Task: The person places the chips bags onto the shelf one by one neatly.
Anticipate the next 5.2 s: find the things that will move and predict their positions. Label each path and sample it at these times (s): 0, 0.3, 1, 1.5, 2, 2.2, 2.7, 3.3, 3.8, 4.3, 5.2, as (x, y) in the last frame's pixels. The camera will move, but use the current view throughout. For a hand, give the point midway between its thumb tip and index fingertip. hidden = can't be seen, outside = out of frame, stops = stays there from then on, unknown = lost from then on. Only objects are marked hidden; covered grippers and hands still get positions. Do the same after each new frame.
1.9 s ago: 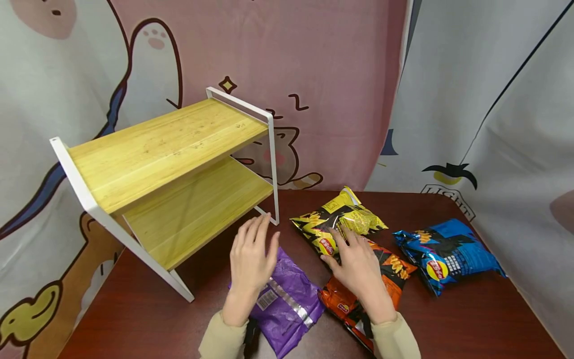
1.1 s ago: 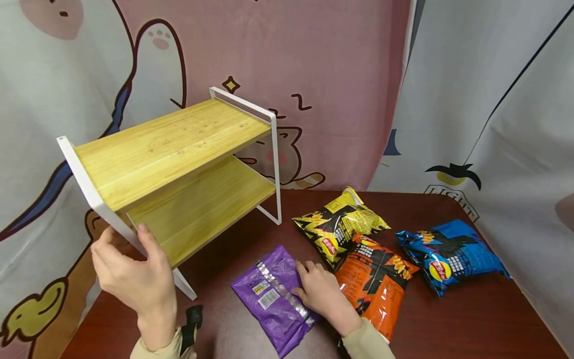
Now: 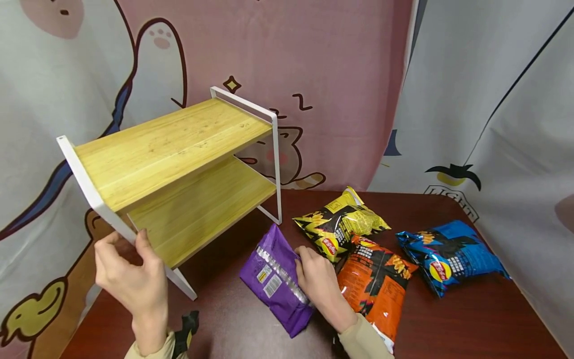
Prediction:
purple Krax chips bag: (279, 280) (274, 255) (269, 285) (269, 290) (274, 283) (279, 282) (281, 282) (275, 279) (279, 257) (266, 202) (190, 166)
right hand: (303, 257) (299, 252) (281, 309) (269, 306) (284, 299) (292, 291) (304, 290) (302, 272) (306, 247) (302, 194) (225, 125)

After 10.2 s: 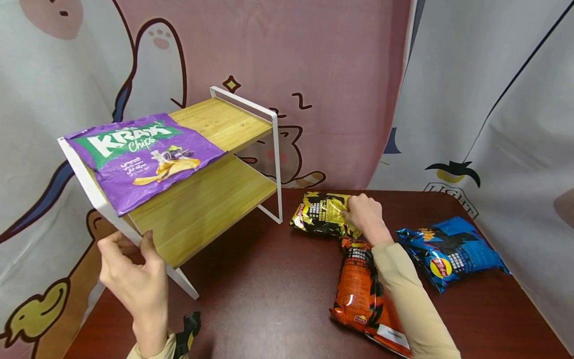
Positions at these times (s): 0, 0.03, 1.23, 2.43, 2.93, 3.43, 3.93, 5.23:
yellow and black Lay's chips bag: (328, 214) (327, 214) (327, 215) (332, 200) (329, 220) (331, 220) (328, 219) (339, 177)
right hand: (353, 216) (353, 217) (363, 208) (341, 202) (325, 239) (345, 209) (348, 219) (367, 177)

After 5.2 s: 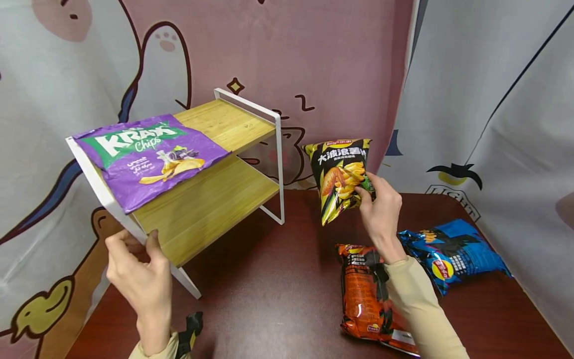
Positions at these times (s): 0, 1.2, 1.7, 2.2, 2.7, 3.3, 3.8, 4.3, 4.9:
yellow and black Lay's chips bag: (341, 177) (276, 109) (232, 109) (229, 119) (231, 123) (230, 123) (223, 113) (214, 114) (216, 113)
right hand: (369, 178) (318, 115) (276, 108) (267, 109) (268, 114) (263, 144) (259, 128) (244, 129) (257, 132)

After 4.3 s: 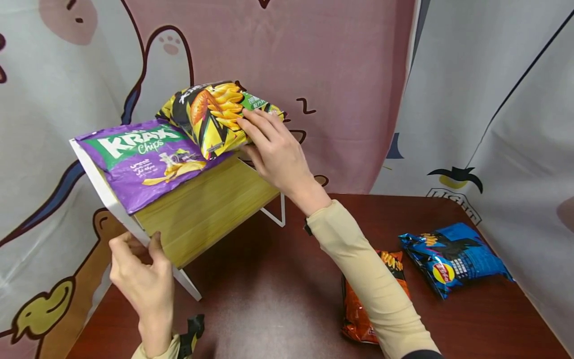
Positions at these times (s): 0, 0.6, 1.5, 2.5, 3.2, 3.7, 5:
orange and black Lay's chips bag: (370, 301) (370, 301) (370, 301) (370, 301) (370, 301) (370, 305) (332, 274)
right hand: (246, 132) (260, 135) (251, 127) (297, 172) (351, 256) (358, 269) (344, 241)

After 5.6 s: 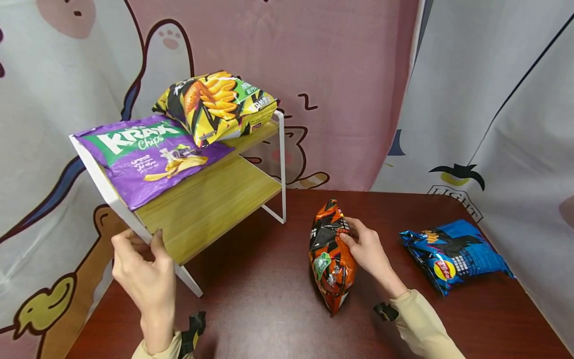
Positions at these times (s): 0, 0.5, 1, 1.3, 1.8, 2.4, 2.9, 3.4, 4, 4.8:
orange and black Lay's chips bag: (332, 256) (334, 257) (339, 261) (341, 263) (341, 263) (332, 259) (326, 247) (320, 230) (293, 219) (242, 212)
right hand: (349, 226) (355, 229) (360, 233) (364, 234) (358, 265) (345, 269) (344, 258) (342, 246) (319, 238) (270, 227)

